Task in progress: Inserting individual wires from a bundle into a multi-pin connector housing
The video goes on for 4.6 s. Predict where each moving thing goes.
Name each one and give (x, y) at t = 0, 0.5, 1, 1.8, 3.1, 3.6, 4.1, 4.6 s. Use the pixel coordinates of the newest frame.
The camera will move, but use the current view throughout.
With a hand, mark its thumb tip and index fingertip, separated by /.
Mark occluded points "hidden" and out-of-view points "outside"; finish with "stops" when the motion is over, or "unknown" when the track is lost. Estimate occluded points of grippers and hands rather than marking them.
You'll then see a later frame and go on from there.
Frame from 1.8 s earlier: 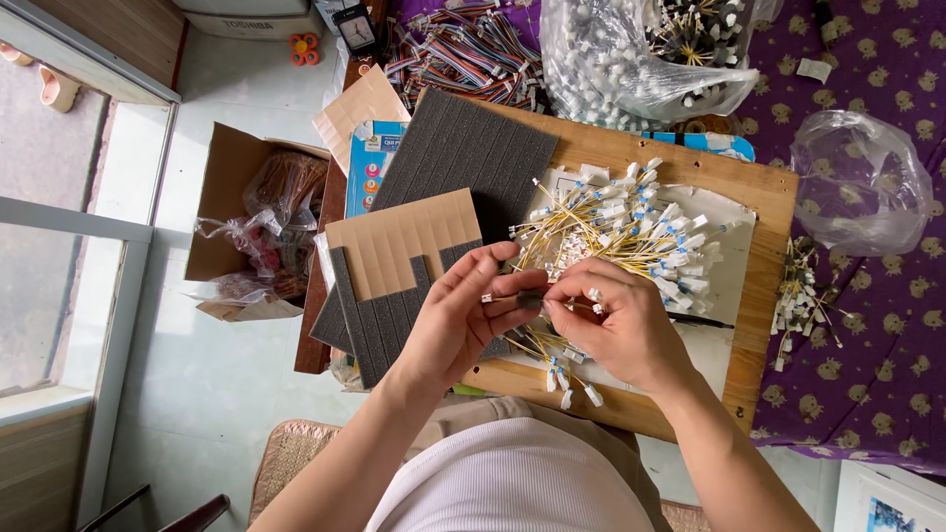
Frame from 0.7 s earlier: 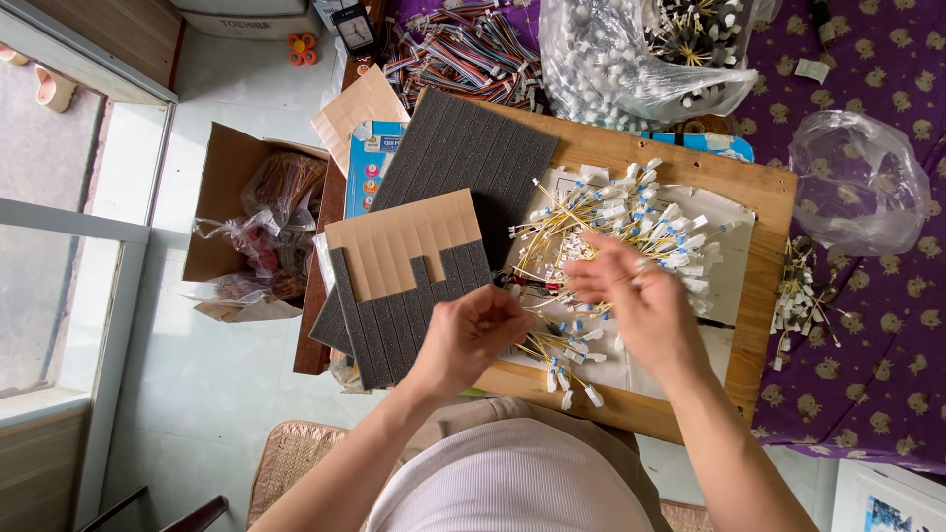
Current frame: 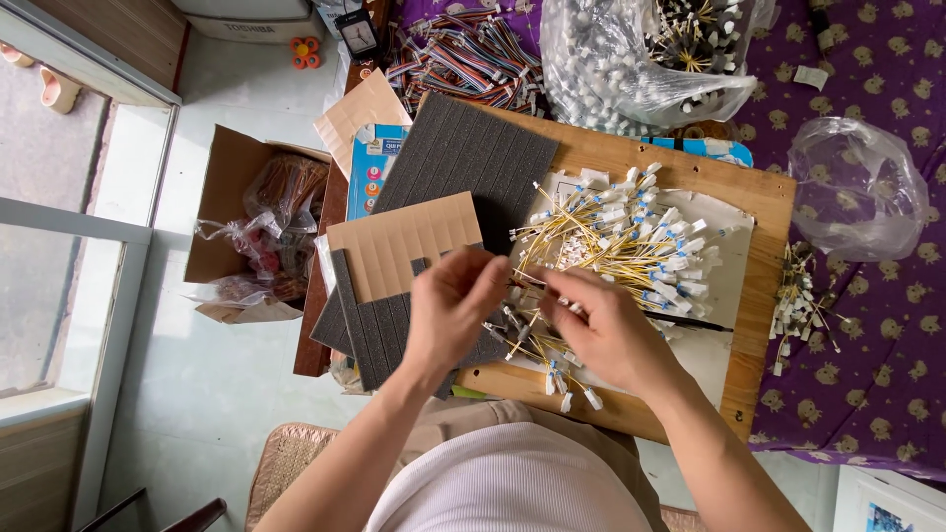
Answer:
thin wire with white connectors: (535, 282) (538, 279) (542, 286) (545, 287) (545, 289) (552, 281) (554, 285) (556, 308)
small gray foam strip: (340, 267) (340, 267) (340, 267) (342, 275) (528, 301) (540, 291) (539, 298) (536, 321)
left hand: (505, 265)/(509, 272) (507, 256)/(507, 276) (472, 273)/(476, 279) (350, 288)/(340, 266) (524, 296)/(518, 304) (515, 275)/(541, 311) (541, 302)/(540, 272) (528, 317)/(527, 243)
right hand: (545, 296)/(529, 277) (544, 279)/(531, 275) (546, 294)/(537, 279) (548, 294)/(544, 284) (549, 303)/(540, 291) (555, 289)/(550, 288) (558, 292)/(555, 293) (549, 310)/(551, 319)

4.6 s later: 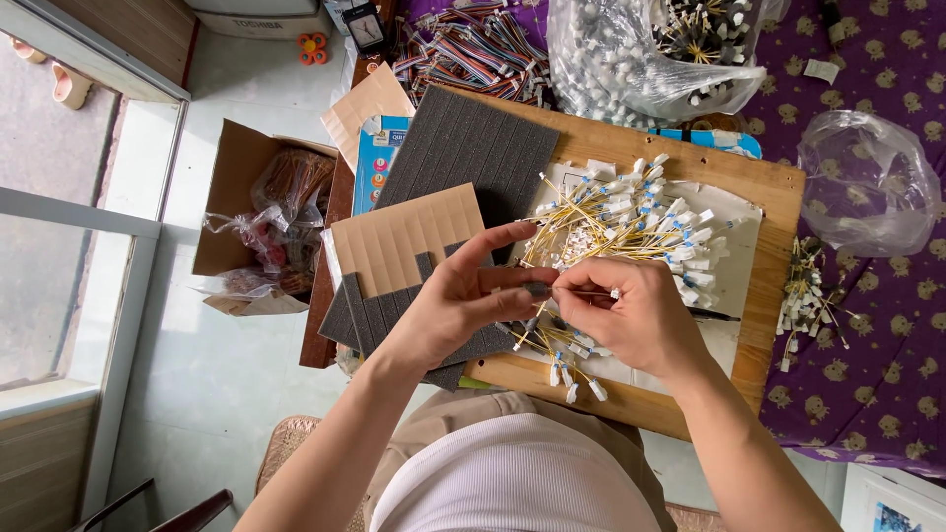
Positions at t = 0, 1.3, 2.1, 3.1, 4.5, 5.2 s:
small gray foam strip: (424, 266) hidden hidden (531, 282) (538, 285) (531, 259)
left hand: (530, 299)/(531, 227) (470, 268)/(472, 260) (434, 286)/(405, 283) (524, 288)/(520, 295) (537, 274)/(525, 292) (475, 246)/(537, 269)
right hand: (552, 293)/(553, 301) (545, 280)/(534, 265) (550, 282)/(542, 266) (548, 276)/(540, 270) (553, 278)/(541, 270) (547, 280)/(550, 284)

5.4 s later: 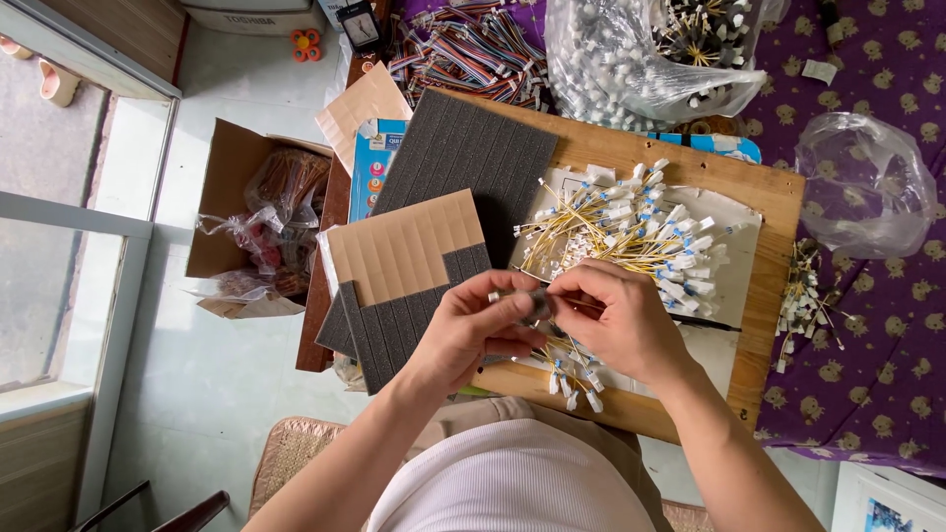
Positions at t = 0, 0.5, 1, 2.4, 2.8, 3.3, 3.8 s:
thin wire with white connectors: (547, 301) (549, 301) (563, 307) (557, 330) hidden hidden hidden
small bunch of foam-wrapped wires: (553, 352) (553, 352) (553, 352) (553, 352) (543, 347) (525, 361) (529, 382)
left hand: (527, 301)/(535, 285) (494, 263)/(532, 278) (548, 335)/(542, 254) (543, 340)/(551, 327) (513, 335)/(513, 322) (499, 361)/(502, 337) (497, 366)/(510, 326)
right hand: (546, 297)/(549, 301) (557, 304)/(551, 306) (567, 310)/(567, 313) (572, 346)/(563, 349) (549, 356)/(559, 314) (556, 367)/(550, 317) (558, 358)/(550, 313)

